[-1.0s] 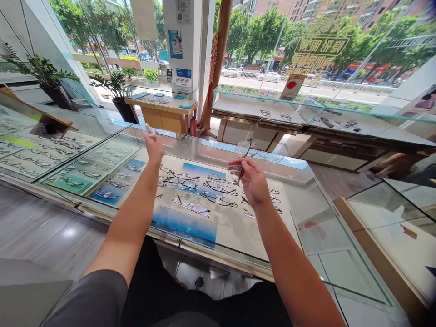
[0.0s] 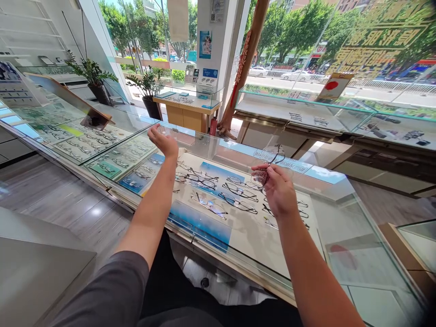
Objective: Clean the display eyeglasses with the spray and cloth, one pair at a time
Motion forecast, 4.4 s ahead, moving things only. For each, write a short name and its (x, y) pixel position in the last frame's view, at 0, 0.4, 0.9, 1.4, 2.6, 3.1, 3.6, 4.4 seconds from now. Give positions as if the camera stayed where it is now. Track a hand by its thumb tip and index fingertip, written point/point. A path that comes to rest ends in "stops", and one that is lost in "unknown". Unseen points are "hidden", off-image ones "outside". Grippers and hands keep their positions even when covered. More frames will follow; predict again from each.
thin dark-framed eyeglasses: (270, 167) (270, 166) (269, 166) (267, 167) (246, 172) (250, 174) (250, 172) (246, 177)
beige cleaning cloth: (182, 155) (185, 154) (190, 152) (194, 150) (238, 165) (247, 162) (256, 163) (250, 163)
left hand: (166, 139)/(160, 125) (183, 146)/(184, 138) (191, 148)/(185, 145) (194, 133)/(190, 130) (243, 153)/(232, 148) (249, 160)/(233, 153) (255, 161)/(243, 168) (252, 163)/(244, 166)
right hand: (266, 166)/(260, 169) (266, 167)/(260, 169) (265, 167)/(259, 169) (264, 167)/(256, 169) (247, 176)/(238, 185) (249, 172)/(241, 180) (248, 172)/(239, 181) (245, 174)/(237, 185)

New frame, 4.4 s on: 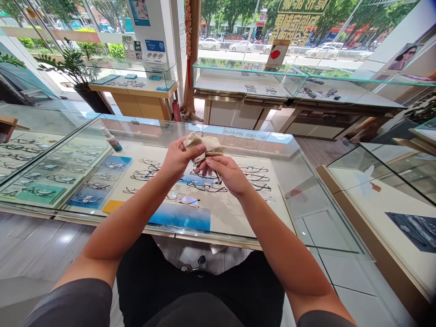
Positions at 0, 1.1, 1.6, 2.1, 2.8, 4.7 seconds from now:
thin dark-framed eyeglasses: (206, 161) (204, 160) (233, 142) (221, 146) stops
beige cleaning cloth: (203, 145) (203, 147) (207, 145) (214, 162) (216, 162) (211, 162)
left hand: (208, 144)/(203, 150) (202, 139)/(199, 154) (196, 133)/(206, 145) (214, 152)/(221, 153) (214, 152)/(220, 159) (219, 156)/(213, 155)
right hand: (203, 159)/(199, 172) (204, 161)/(200, 172) (232, 140)/(225, 149) (219, 145)/(208, 149) (223, 142)/(211, 146) (216, 147)/(202, 141)

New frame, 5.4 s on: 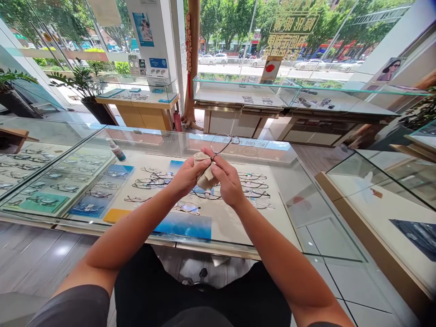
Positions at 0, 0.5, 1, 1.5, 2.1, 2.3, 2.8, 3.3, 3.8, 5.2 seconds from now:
thin dark-framed eyeglasses: (217, 155) (221, 154) (223, 157) (234, 148) (214, 152) (211, 161) (214, 154) (227, 87) (207, 81) (223, 79)
beige cleaning cloth: (206, 171) (210, 167) (209, 168) (182, 162) (188, 158) (193, 163) (187, 159) (168, 108) (148, 104) (169, 106)
left hand: (213, 159)/(210, 161) (218, 170)/(212, 167) (212, 158)/(213, 167) (186, 138)/(178, 151) (210, 160)/(199, 137) (214, 171)/(203, 140) (212, 162)/(195, 141) (221, 101)/(176, 61) (199, 94)/(157, 57) (207, 96)/(175, 61)
right hand: (211, 164)/(199, 150) (219, 157)/(203, 151) (224, 151)/(210, 154) (235, 146)/(223, 154) (221, 156)/(215, 173) (219, 162)/(216, 179) (234, 154)/(232, 147) (250, 155)/(271, 137) (230, 107)/(272, 56) (251, 102)/(277, 65)

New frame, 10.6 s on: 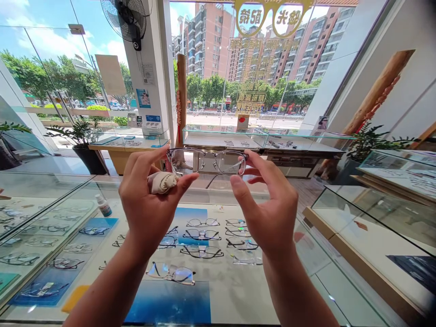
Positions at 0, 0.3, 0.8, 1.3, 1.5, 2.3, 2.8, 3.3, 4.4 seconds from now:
thin dark-framed eyeglasses: (208, 161) (211, 161) (211, 159) (211, 159) (208, 160) (214, 165) (215, 167) (215, 169) (215, 184)
beige cleaning cloth: (163, 183) (166, 180) (169, 181) (169, 179) (165, 183) (169, 185) (172, 187) (173, 188) (177, 189)
left hand: (197, 175)/(174, 148) (196, 173)/(176, 149) (195, 173)/(171, 145) (198, 171)/(172, 145) (196, 173)/(166, 145) (205, 180)/(173, 146) (208, 182)/(175, 146) (210, 183)/(175, 150) (209, 190)/(193, 150)
right hand: (234, 177)/(241, 151) (232, 177)/(245, 151) (233, 178)/(246, 151) (231, 180)/(246, 151) (235, 177)/(246, 148) (259, 162)/(253, 158) (261, 162)/(256, 158) (260, 163)/(254, 160) (217, 184)/(212, 193)

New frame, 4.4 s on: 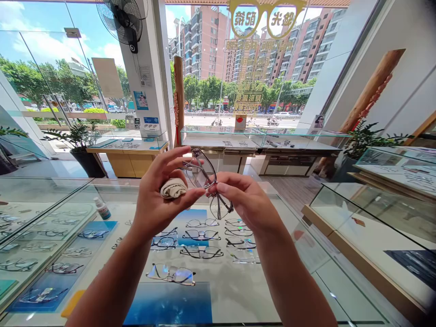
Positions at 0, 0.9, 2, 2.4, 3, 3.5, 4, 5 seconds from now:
thin dark-framed eyeglasses: (210, 183) (205, 165) (165, 217) (167, 220) (159, 227) stops
beige cleaning cloth: (174, 189) (189, 186) (158, 216) (161, 219) (88, 286) stops
left hand: (206, 189)/(190, 150) (206, 181)/(204, 182) (154, 215)/(157, 214) (156, 220)/(158, 219) (114, 238)/(107, 232) (126, 307)/(122, 302) outside outside
right hand: (214, 184)/(210, 192) (206, 180)/(200, 174) (220, 193)/(218, 195) (219, 194)/(218, 197) (205, 229)/(202, 227) (295, 304)/(297, 303) outside (251, 252)/(248, 249)

